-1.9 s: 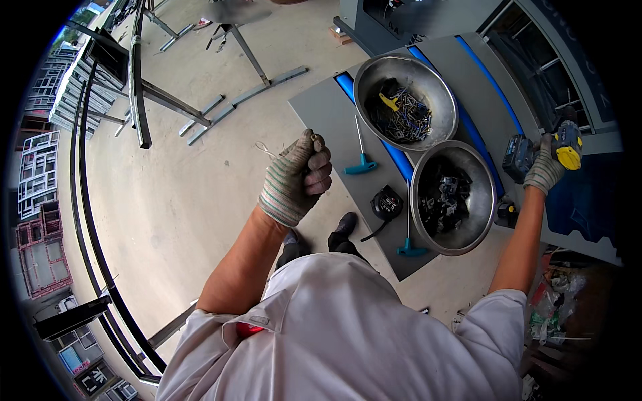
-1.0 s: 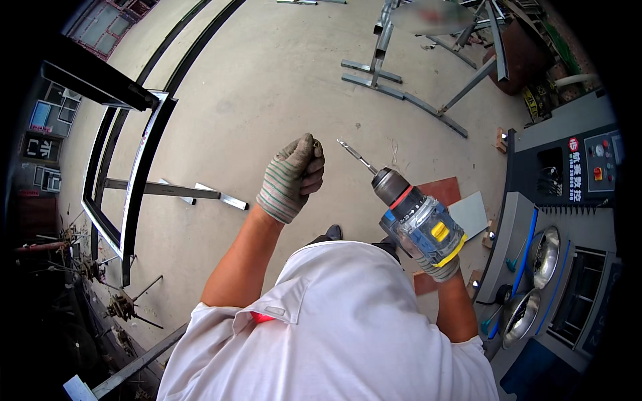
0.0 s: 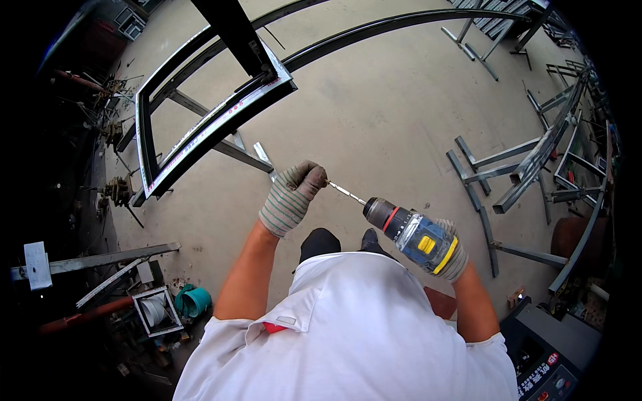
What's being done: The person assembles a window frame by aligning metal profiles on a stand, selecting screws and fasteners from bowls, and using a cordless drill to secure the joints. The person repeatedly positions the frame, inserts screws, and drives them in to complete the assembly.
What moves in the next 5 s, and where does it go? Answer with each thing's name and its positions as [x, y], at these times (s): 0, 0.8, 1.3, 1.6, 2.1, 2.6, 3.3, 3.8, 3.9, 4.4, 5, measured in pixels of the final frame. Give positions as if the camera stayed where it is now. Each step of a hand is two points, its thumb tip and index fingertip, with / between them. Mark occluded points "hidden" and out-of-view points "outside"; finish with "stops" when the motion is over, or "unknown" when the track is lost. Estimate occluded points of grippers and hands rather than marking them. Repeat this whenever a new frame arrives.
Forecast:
blue and yellow cordless drill: [417, 237] [314, 124] [314, 114] [315, 116] [312, 117] [314, 122] [315, 125] [308, 118] [307, 113] [316, 120] [324, 125]
handful of small screws: [325, 180] [257, 63] hidden hidden hidden hidden hidden hidden hidden hidden hidden
black hinged window sash: [233, 30] [233, 30] [221, 15] [221, 18] [231, 24] [239, 22] [239, 24] [240, 25] [240, 26] [242, 24] [241, 20]
left hand: [321, 167]/[324, 180] [254, 67]/[267, 79] [205, 25]/[215, 31] [208, 20]/[213, 20] [217, 23]/[227, 20] [240, 29]/[245, 27] [240, 30]/[244, 32] [239, 29]/[245, 31] [239, 30]/[244, 32] [243, 34]/[246, 36] [243, 30]/[247, 30]
right hand: [404, 245]/[403, 225] [290, 133]/[295, 124] [297, 126]/[292, 112] [298, 128]/[294, 117] [295, 130]/[293, 112] [295, 131]/[296, 118] [298, 130]/[299, 117] [314, 101]/[303, 102] [313, 99]/[303, 99] [303, 117]/[301, 113] [307, 131]/[310, 119]

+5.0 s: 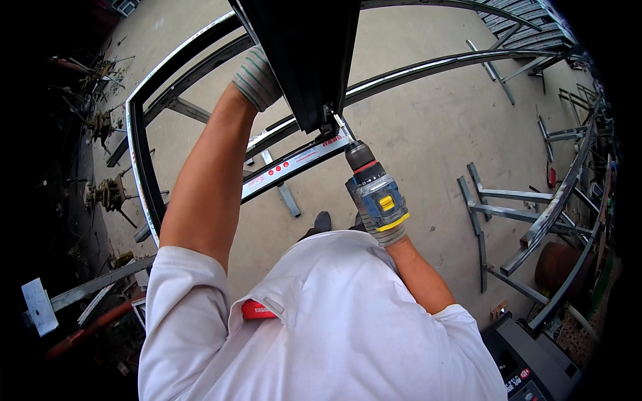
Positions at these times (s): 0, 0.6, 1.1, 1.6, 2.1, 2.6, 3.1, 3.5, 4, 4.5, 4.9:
blue and yellow cordless drill: [377, 196] [386, 194] [378, 233] [365, 239] [371, 249] [356, 255] [308, 259] [292, 250] [321, 238] [254, 251] [237, 235]
handful of small screws: hidden hidden [272, 178] [264, 208] [277, 219] [261, 214] [215, 211] [210, 211] [220, 199] [214, 170] hidden
left hand: [295, 58]/[300, 56] [266, 40]/[282, 50] [269, 155]/[281, 168] [267, 193]/[284, 192] [275, 211]/[287, 209] [256, 208]/[269, 211] [214, 204]/[220, 211] [208, 205]/[211, 208] [219, 192]/[221, 201] [209, 158]/[222, 173] [207, 176]/[218, 194]
right hand: [358, 201]/[361, 183] [366, 200]/[364, 185] [357, 237]/[363, 226] [346, 245]/[348, 230] [354, 258]/[353, 249] [340, 265]/[334, 254] [293, 272]/[290, 251] [276, 263]/[275, 242] [307, 255]/[301, 236] [262, 228]/[245, 232] [248, 229]/[234, 223]

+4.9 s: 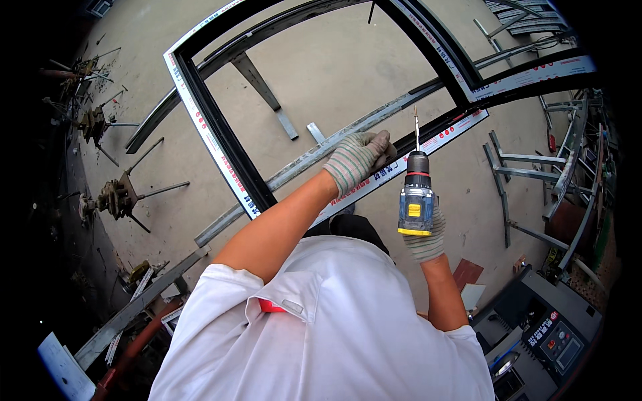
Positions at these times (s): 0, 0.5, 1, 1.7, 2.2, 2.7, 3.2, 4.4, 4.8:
blue and yellow cordless drill: [416, 200] [427, 162] [443, 142] [445, 123] [449, 123] stops
left hand: [387, 131]/[388, 155] [275, 144]/[267, 151] [281, 161]/[272, 163] [285, 188]/[275, 187] [288, 193]/[278, 193] [288, 210]/[279, 206] stops
right hand: [433, 192]/[411, 187] [426, 173]/[435, 163] [446, 157]/[458, 152] [446, 147]/[464, 140] [454, 143]/[468, 137] stops

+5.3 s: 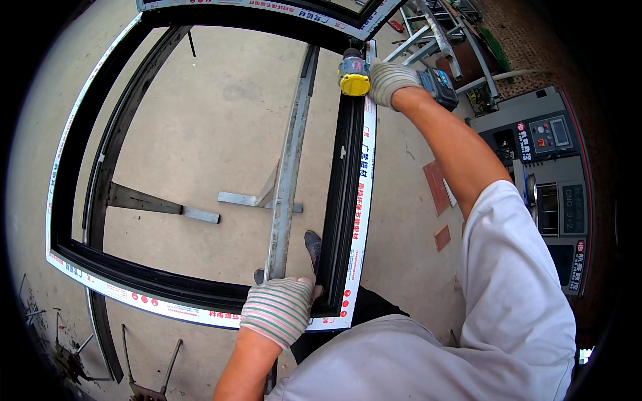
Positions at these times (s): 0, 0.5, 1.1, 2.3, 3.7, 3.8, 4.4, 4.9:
blue and yellow cordless drill: [355, 74] [346, 66] [347, 71] [352, 69] [354, 69] [353, 68] [348, 77] [369, 93]
left hand: [316, 289]/[301, 297] [315, 290]/[301, 296] [315, 289]/[300, 295] [318, 294]/[301, 302] [311, 301]/[310, 299] [312, 300]/[310, 298] [303, 284]/[297, 292] [298, 284]/[295, 287]
right hand: [374, 87]/[378, 76] [366, 84]/[370, 76] [370, 85]/[371, 69] [370, 85]/[376, 73] [370, 84]/[377, 68] [370, 85]/[377, 69] [364, 91]/[371, 75] [369, 103]/[374, 84]

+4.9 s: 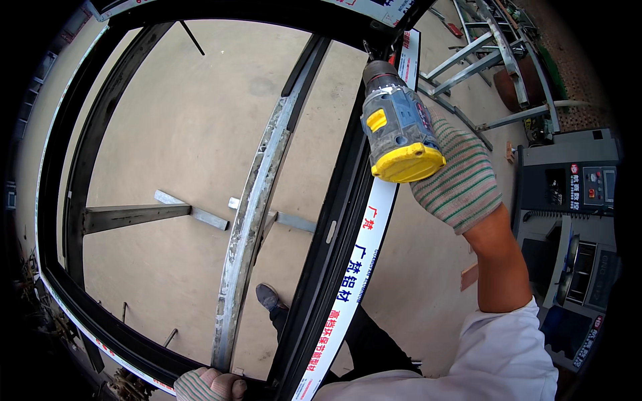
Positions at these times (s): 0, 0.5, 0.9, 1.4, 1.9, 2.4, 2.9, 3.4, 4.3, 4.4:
blue and yellow cordless drill: [399, 130] [403, 129] [411, 224] outside outside outside outside outside outside outside
handful of small screws: hidden hidden hidden [202, 373] outside outside outside outside hidden hidden
brass-coloured screw: hidden hidden hidden hidden hidden outside outside outside [85, 400] hidden
left hand: [240, 382]/[237, 383] [229, 371]/[229, 375] [188, 354]/[204, 353] [191, 370]/[206, 355] outside/[198, 399] outside outside outside outside outside
right hand: [396, 149]/[411, 115] [413, 130]/[403, 124] [436, 203]/[412, 208] [405, 383]/[363, 396] outside outside outside outside outside outside

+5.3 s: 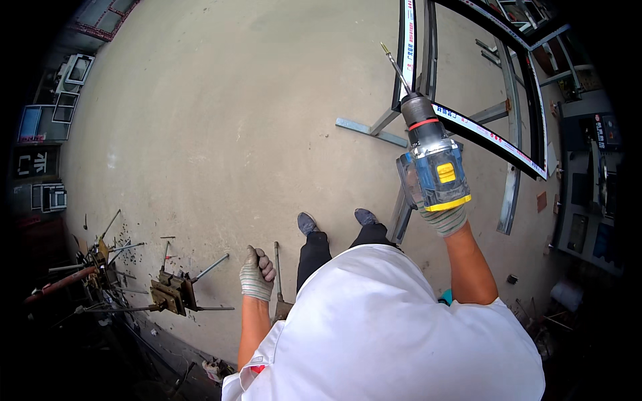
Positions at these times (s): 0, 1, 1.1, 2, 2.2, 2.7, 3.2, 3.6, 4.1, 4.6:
blue and yellow cordless drill: [436, 168] [451, 60] [448, 47] [478, 49] [488, 47] [501, 59] stops
brass-coloured screw: [384, 48] outside outside [515, 47] [520, 50] [529, 65] stops
left hand: [245, 245]/[258, 254] [244, 78]/[244, 90] [261, 60]/[259, 72] outside outside [428, 14]/[416, 12] [428, 13]/[416, 12] [427, 14]/[415, 12] [429, 14]/[418, 12] [418, 18]/[408, 14]
right hand: [435, 173]/[417, 156] [453, 58]/[444, 49] [457, 48]/[448, 39] [481, 51]/[484, 57] [484, 52]/[492, 58] [501, 66]/[506, 71] stops

